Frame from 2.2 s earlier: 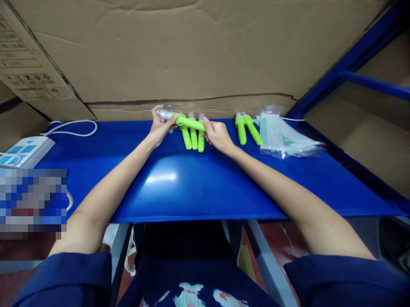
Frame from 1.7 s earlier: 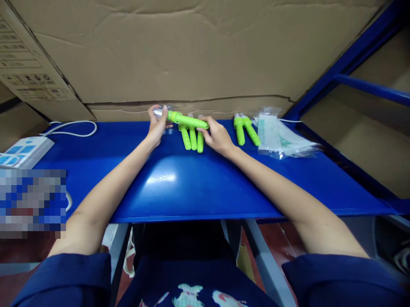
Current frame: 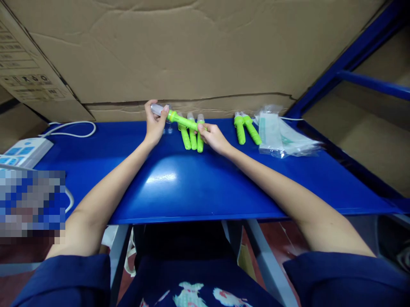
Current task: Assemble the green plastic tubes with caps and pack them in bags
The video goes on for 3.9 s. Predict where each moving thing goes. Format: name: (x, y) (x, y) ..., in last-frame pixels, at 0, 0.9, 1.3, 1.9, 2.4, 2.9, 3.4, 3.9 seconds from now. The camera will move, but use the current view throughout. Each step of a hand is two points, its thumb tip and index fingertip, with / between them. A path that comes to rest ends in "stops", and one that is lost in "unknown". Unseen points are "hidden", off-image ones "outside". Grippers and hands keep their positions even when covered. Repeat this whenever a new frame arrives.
green tube with clear cap: (179, 119) (208, 118) (211, 126) (207, 129) (199, 130) stops
green tube with clear cap: (184, 132) (184, 132) (184, 132) (181, 131) (166, 131) (172, 132) stops
green tube with clear cap: (192, 131) (192, 131) (192, 131) (190, 130) (179, 131) stops
green tube with clear cap: (201, 134) (201, 134) (201, 134) (199, 133) (191, 135) stops
clear plastic cap: hidden (160, 112) (160, 112) (160, 112) (160, 112) (157, 113) (154, 114) (148, 115)
left hand: (167, 106)/(159, 101) (158, 121)/(157, 115) (164, 125)/(165, 117) (164, 127)/(164, 117) (163, 127)/(163, 114) (169, 130)/(163, 117) (162, 126)/(161, 119) (159, 125)/(157, 118)
right hand: (194, 121)/(196, 135) (208, 120)/(209, 129) (209, 125)/(210, 137) (203, 132)/(209, 127) (196, 135)/(196, 128) (195, 133)/(198, 125) (204, 126)/(206, 122) (230, 124)/(234, 117)

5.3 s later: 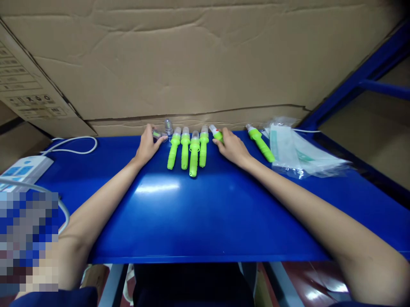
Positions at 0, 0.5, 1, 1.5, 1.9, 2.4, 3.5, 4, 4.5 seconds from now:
green plastic tube: (225, 144) (205, 147) (204, 147) (200, 150) (194, 144) (193, 144) (193, 147) (193, 150) (193, 155)
clear plastic cap: (158, 134) (167, 144) (173, 148) (175, 152) (169, 149) (165, 148) (167, 149) (167, 152) (171, 156)
left hand: (166, 137)/(158, 130) (178, 142)/(178, 134) (186, 153)/(183, 144) (190, 158)/(187, 147) (183, 153)/(179, 142) (180, 149)/(176, 142) (181, 151)/(177, 145) (184, 159)/(178, 148) (182, 161)/(176, 151)
right hand: (215, 140)/(217, 136) (198, 151)/(192, 143) (191, 155)/(190, 144) (189, 155)/(191, 147) (206, 146)/(203, 139) (203, 151)/(204, 135) (208, 149)/(203, 140) (204, 153)/(204, 145) (204, 157)/(208, 156)

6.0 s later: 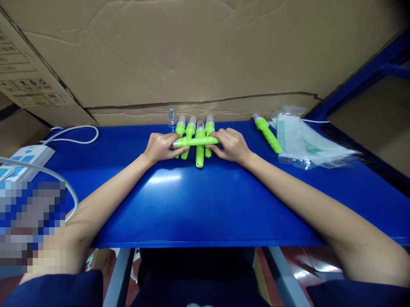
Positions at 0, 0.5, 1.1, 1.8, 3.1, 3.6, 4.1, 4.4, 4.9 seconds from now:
green plastic tube: (198, 142) (198, 143) (200, 144) (198, 141) (201, 137) (197, 136) (197, 139) (201, 134) (216, 120)
clear plastic cap: (177, 144) (177, 146) (179, 147) (178, 143) (180, 139) (178, 139) (178, 141) (180, 136) (187, 112)
left hand: (187, 148)/(180, 139) (189, 151)/(182, 138) (189, 151)/(182, 139) (188, 150)/(183, 137) (189, 148)/(184, 131) (188, 144)/(180, 135) (183, 138)/(178, 138) (169, 129)/(178, 125) (160, 123)/(171, 119)
right hand: (205, 146)/(207, 137) (205, 147)/(208, 139) (206, 146)/(208, 138) (204, 146)/(207, 137) (205, 143)/(206, 131) (205, 141)/(203, 131) (202, 145)/(203, 136) (207, 137)/(206, 131) (223, 128)/(225, 123)

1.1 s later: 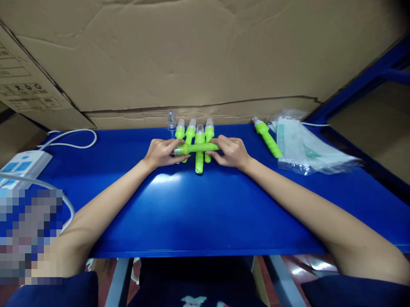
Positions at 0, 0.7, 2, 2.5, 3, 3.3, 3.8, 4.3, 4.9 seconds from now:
green plastic tube: (199, 148) (198, 145) (200, 141) (197, 140) (197, 144) (200, 138) (215, 125) (239, 127) (230, 137)
clear plastic cap: (179, 151) (177, 148) (180, 143) (177, 143) (177, 144) (179, 141) (187, 116) (217, 118) (211, 126)
left hand: (189, 157)/(182, 144) (187, 155)/(182, 142) (188, 154)/(183, 136) (187, 150)/(179, 140) (183, 144)/(178, 142) (169, 136)/(177, 130) (159, 129)/(170, 123) (179, 136)/(179, 131) (198, 180)/(209, 150)
right hand: (205, 152)/(208, 143) (204, 151)/(207, 142) (204, 148)/(205, 136) (204, 147)/(202, 136) (202, 151)/(203, 141) (207, 143)/(206, 136) (222, 133)/(224, 128) (248, 132)/(255, 127) (229, 143)/(237, 135)

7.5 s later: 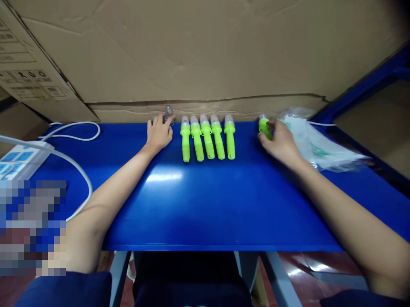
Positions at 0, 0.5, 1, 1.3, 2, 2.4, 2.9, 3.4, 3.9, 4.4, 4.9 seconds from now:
green plastic tube: (266, 132) (264, 135) (266, 138) (262, 142) (262, 142) (262, 143) (262, 142) (249, 138) (246, 151) (232, 151) (222, 155)
clear plastic cap: (169, 113) (163, 115) (162, 114) (162, 115) (162, 117) (164, 114) (171, 114) (180, 116) (212, 140) (206, 136) (202, 142)
left hand: (171, 128)/(174, 116) (167, 128)/(168, 118) (167, 128)/(168, 119) (168, 128)/(168, 119) (167, 126)/(167, 117) (168, 126)/(168, 110) (174, 124)/(176, 111) (182, 126)/(185, 113) (208, 154)/(218, 141) (206, 144)/(215, 128) (215, 144)/(212, 121)
right hand: (260, 134)/(265, 123) (261, 126)/(268, 119) (256, 126)/(263, 122) (249, 129)/(252, 124) (250, 127)/(256, 116) (249, 128)/(259, 121) (249, 126)/(254, 123) (227, 126)/(227, 113) (210, 148)/(214, 120) (208, 142)/(207, 127) (204, 149)/(206, 121)

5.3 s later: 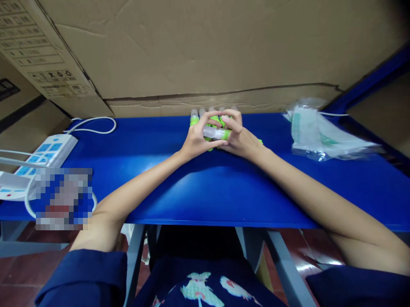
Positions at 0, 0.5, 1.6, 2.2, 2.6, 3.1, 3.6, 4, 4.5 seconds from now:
green plastic tube: (238, 137) (237, 140) (215, 120) (216, 119) (218, 120) (218, 120) (218, 121) (220, 125) (222, 123)
clear plastic cap: (214, 133) (212, 133) (184, 120) (184, 120) (184, 120) (184, 121) (189, 120) (194, 124) (195, 124)
left hand: (231, 145)/(221, 114) (228, 144)/(217, 118) (200, 124)/(185, 115) (196, 119)/(183, 118) (202, 126)/(186, 118) (199, 126)/(186, 118) (204, 133)/(189, 116) (204, 140)/(196, 120) (202, 136)/(196, 119)
right hand: (211, 143)/(212, 116) (209, 146)/(217, 113) (236, 122)/(227, 117) (233, 126)/(231, 112) (238, 124)/(231, 118) (236, 125)/(231, 116) (238, 127)/(230, 122) (242, 128)/(230, 126) (247, 119)/(232, 120)

